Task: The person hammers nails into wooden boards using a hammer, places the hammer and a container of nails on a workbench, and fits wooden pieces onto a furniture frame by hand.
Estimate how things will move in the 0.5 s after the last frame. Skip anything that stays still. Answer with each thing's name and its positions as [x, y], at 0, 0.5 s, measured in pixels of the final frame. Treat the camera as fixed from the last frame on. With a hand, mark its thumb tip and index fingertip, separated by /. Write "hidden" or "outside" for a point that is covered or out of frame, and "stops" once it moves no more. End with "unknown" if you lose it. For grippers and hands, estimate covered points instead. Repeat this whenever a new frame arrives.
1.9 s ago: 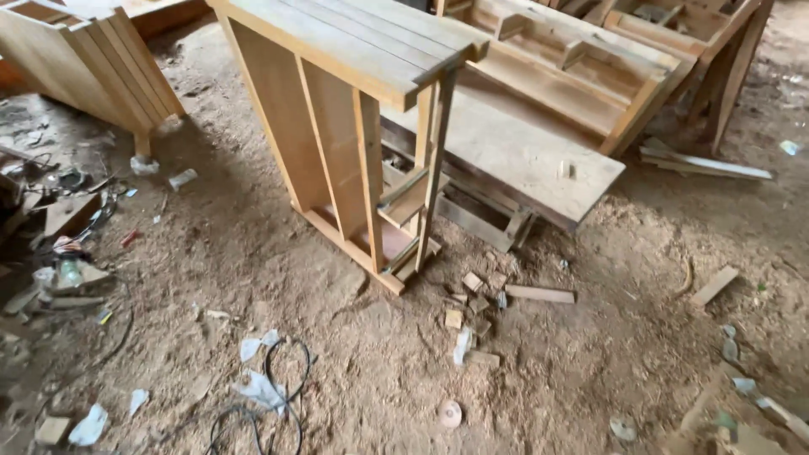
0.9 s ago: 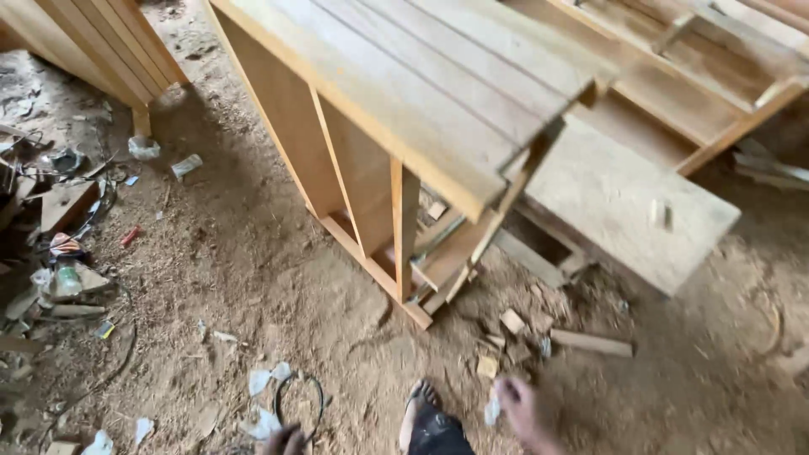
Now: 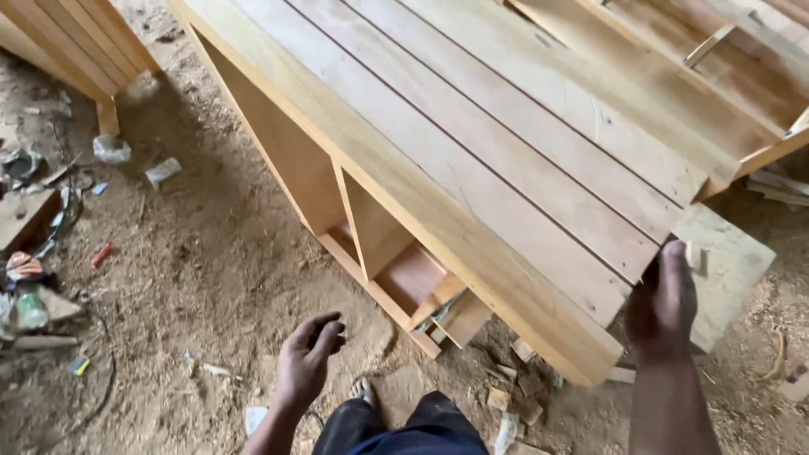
left hand: [334, 328]/[338, 317] [400, 243]/[380, 224]
right hand: [678, 256]/[646, 256] [689, 202]/[652, 187]

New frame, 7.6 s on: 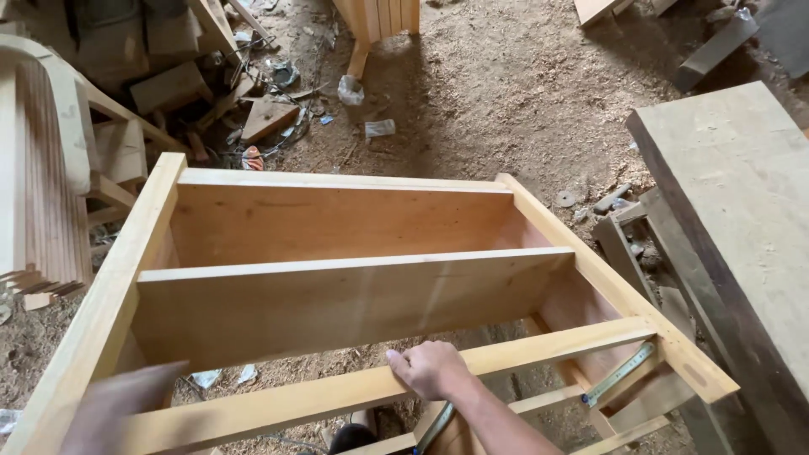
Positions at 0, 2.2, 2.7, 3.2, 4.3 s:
wooden shelf cabinet frame with slatted sides: [360, 310] [479, 222] [546, 194] [574, 184] [549, 213]
right hand: [390, 351]/[411, 381] [573, 308]/[596, 350] [632, 301]/[646, 349] [652, 298]/[674, 361] [592, 354]/[582, 391]

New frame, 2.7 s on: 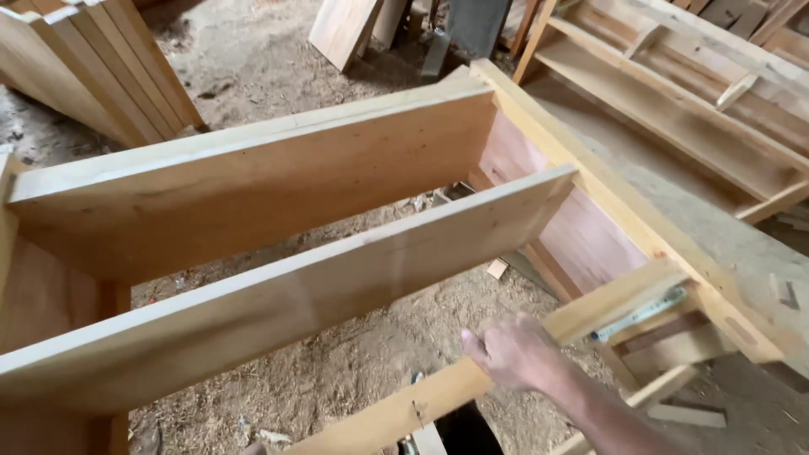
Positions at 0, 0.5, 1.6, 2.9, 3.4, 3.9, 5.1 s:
wooden shelf cabinet frame with slatted sides: [354, 272] [366, 257] [375, 276] [520, 270] [521, 265] [499, 252] [508, 276]
right hand: [464, 332]/[499, 363] [474, 324]/[515, 369] [465, 390]/[479, 423] [505, 414]/outside [486, 399]/[482, 450] [489, 396]/[486, 433] outside

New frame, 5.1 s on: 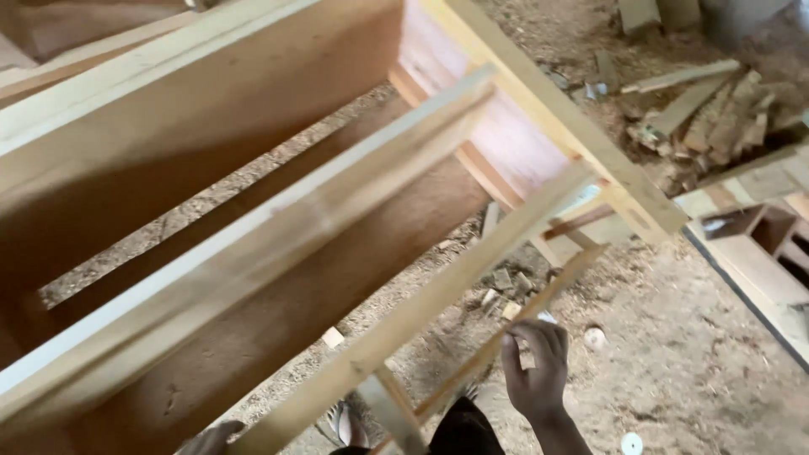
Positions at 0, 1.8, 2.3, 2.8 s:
wooden shelf cabinet frame with slatted sides: [278, 234] hidden hidden [421, 102]
right hand: [507, 336]/[511, 329] [582, 226]/[581, 228] [564, 147]/[566, 154] [523, 103]/[517, 109]

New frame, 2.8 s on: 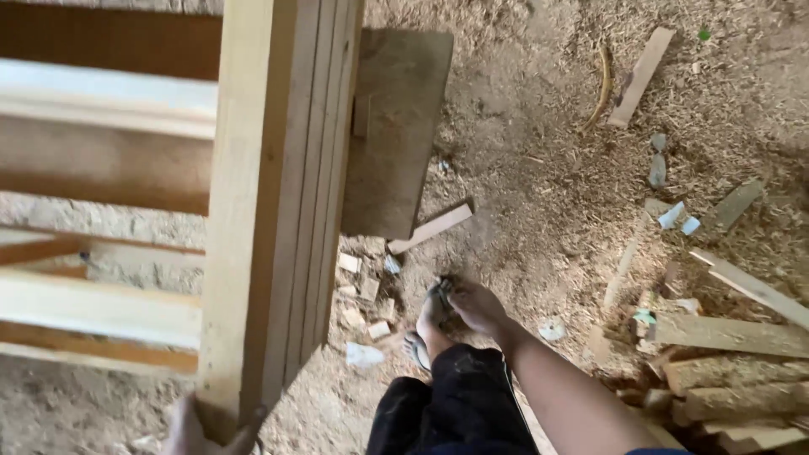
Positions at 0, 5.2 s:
short flat wooden strip: [432, 227] [509, 346]
right hand: [448, 297]/[447, 288] [523, 377]/[531, 369]

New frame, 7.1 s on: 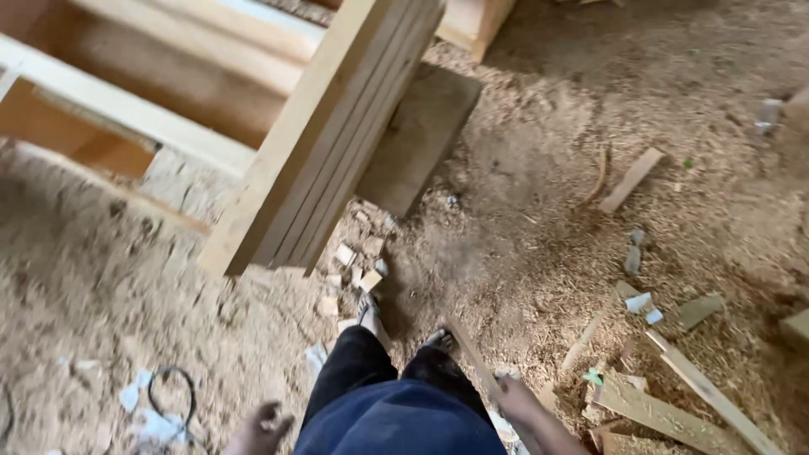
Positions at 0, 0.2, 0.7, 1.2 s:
short flat wooden strip: [474, 358] [432, 306] [355, 295] [261, 309]
left hand: [292, 418]/[276, 401] [285, 428]/[282, 419] [210, 410]/[202, 395] [164, 421]/[161, 361]
right hand: [492, 394]/[496, 382] [439, 304]/[428, 305] [362, 285]/[345, 268] [254, 287]/[260, 278]

